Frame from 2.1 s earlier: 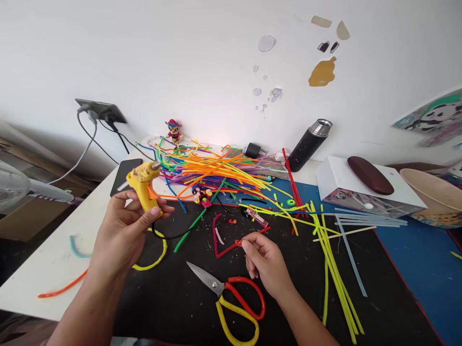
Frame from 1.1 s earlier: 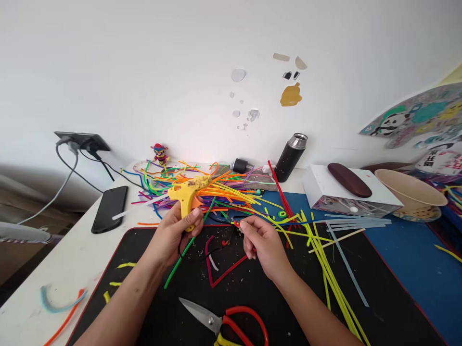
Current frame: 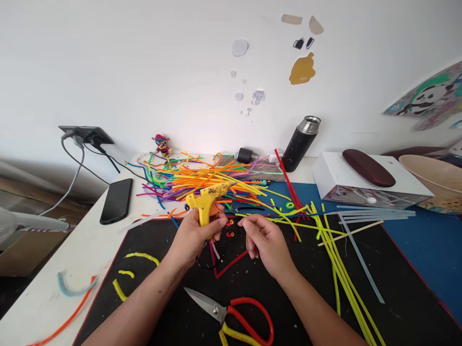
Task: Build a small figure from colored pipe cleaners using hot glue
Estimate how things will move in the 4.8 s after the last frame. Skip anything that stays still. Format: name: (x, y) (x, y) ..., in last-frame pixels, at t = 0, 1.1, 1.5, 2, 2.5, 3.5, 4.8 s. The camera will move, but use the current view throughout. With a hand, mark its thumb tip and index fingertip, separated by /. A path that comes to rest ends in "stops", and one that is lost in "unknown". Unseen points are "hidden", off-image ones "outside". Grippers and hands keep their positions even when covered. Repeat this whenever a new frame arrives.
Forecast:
yellow hot glue gun: (204, 201) (208, 204) (214, 210) (217, 214) stops
small red pipe cleaner loop: (232, 222) (241, 225) (259, 210) (264, 209) stops
left hand: (230, 218)/(223, 210) (227, 214)/(224, 220) (229, 220)/(225, 239) (230, 226)/(220, 246) (231, 225)/(219, 246) (232, 227)/(217, 250) (237, 230)/(221, 250)
right hand: (243, 220)/(238, 228) (246, 221)/(245, 229) (265, 209)/(262, 217) (271, 207)/(267, 214) stops

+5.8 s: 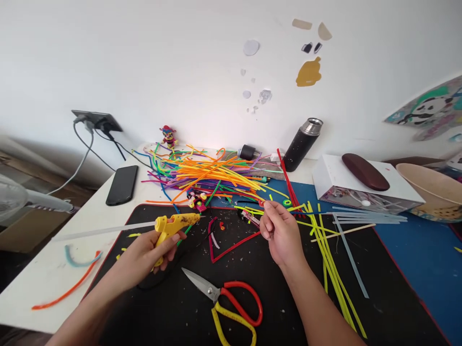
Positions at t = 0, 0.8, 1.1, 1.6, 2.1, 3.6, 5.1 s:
yellow hot glue gun: (170, 227) (169, 237) (169, 241) (163, 239) stops
multicolored pipe cleaner figure with yellow hands: (196, 200) (196, 200) (196, 200) (198, 201) (199, 203) (247, 225) (250, 228)
small red pipe cleaner loop: (261, 204) (251, 208) (249, 210) (246, 213) (245, 215) (253, 211) (250, 212)
right hand: (265, 201)/(264, 209) (255, 205)/(254, 213) (252, 207)/(252, 216) (251, 209)/(248, 217) (248, 211)/(245, 220) (258, 207)/(254, 215) (254, 211)/(252, 219)

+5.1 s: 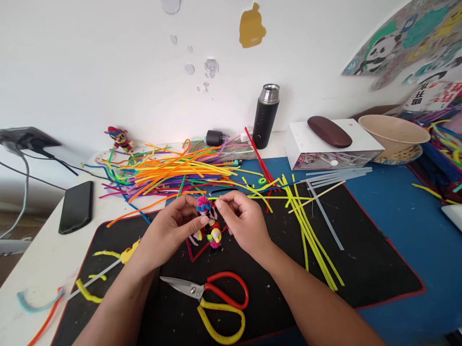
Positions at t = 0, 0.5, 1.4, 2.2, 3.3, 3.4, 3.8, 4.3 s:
multicolored pipe cleaner figure with yellow hands: (208, 222) (208, 222) (201, 220) (202, 219) (187, 212) (185, 211) (183, 212) (187, 212)
left hand: (209, 216)/(201, 211) (210, 217)/(202, 213) (206, 215)/(197, 211) (206, 216)/(199, 212) (188, 204)/(185, 201) (186, 202)/(183, 200) (181, 202)/(179, 200) (186, 207)/(183, 203)
right hand: (217, 201)/(219, 209) (216, 202)/(218, 211) (216, 197)/(215, 206) (215, 198)/(215, 208) (210, 203)/(210, 211) (208, 204)/(209, 211) (195, 223)/(201, 214) (190, 226)/(201, 226)

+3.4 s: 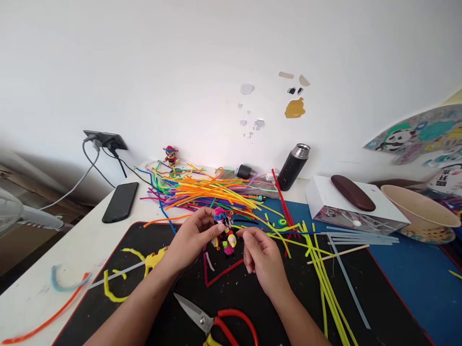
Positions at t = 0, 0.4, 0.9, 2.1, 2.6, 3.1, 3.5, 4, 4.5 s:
multicolored pipe cleaner figure with yellow hands: (225, 231) (221, 231) (224, 232) (234, 227) (244, 222) (242, 221) (236, 223) (234, 248) (228, 236)
left hand: (227, 223)/(219, 220) (224, 222)/(216, 220) (228, 227)/(219, 223) (216, 217)/(215, 216) (206, 210)/(205, 209) (198, 243)/(198, 240) (196, 253)/(196, 254) (197, 277)/(200, 280) (204, 285)/(206, 284)
right hand: (244, 230)/(237, 237) (230, 244)/(229, 238) (224, 246)/(227, 250) (237, 236)/(236, 247) (244, 230)/(247, 243) (241, 232)/(244, 245) (236, 232)/(240, 245) (235, 259)/(242, 269) (229, 246)/(234, 258)

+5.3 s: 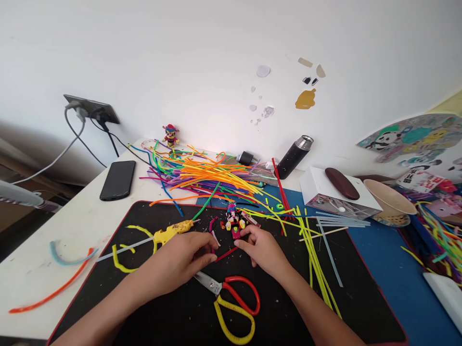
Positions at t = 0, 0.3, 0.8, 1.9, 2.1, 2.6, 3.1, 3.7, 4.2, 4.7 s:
small red pipe cleaner loop: (222, 226) (222, 226) hidden (236, 236) (237, 241) (240, 243) stops
left hand: (213, 255)/(216, 254) (218, 231)/(218, 231) (221, 224)/(222, 225) (236, 234)/(230, 238) (238, 240)/(231, 244) (237, 235)/(231, 242) (242, 243)/(238, 241) (244, 245)/(242, 241) (244, 245)/(237, 247) (242, 241)/(233, 244)
right hand: (236, 241)/(239, 239) (235, 235)/(239, 238) (247, 233)/(245, 241) (244, 238)/(240, 243) (242, 241)/(237, 244) (244, 241)/(241, 249) (242, 241)/(239, 250) (241, 243)/(238, 251) (239, 245)/(236, 253) (242, 243)/(239, 249)

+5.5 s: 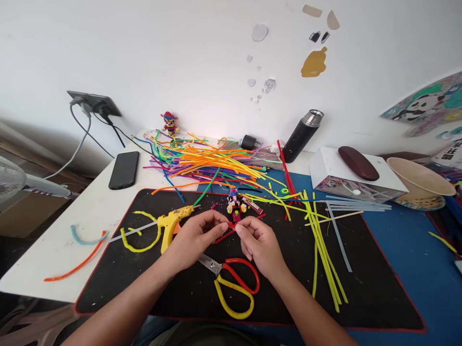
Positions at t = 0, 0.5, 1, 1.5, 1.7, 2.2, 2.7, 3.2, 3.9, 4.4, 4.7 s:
left hand: (233, 224)/(229, 227) (232, 222)/(225, 230) (232, 224)/(225, 232) (229, 221)/(223, 229) (230, 220)/(224, 228) (233, 220)/(227, 229) (233, 222)/(227, 231) (234, 223)/(227, 232) (238, 229)/(239, 226) (237, 227)/(235, 231) (235, 226)/(235, 229)

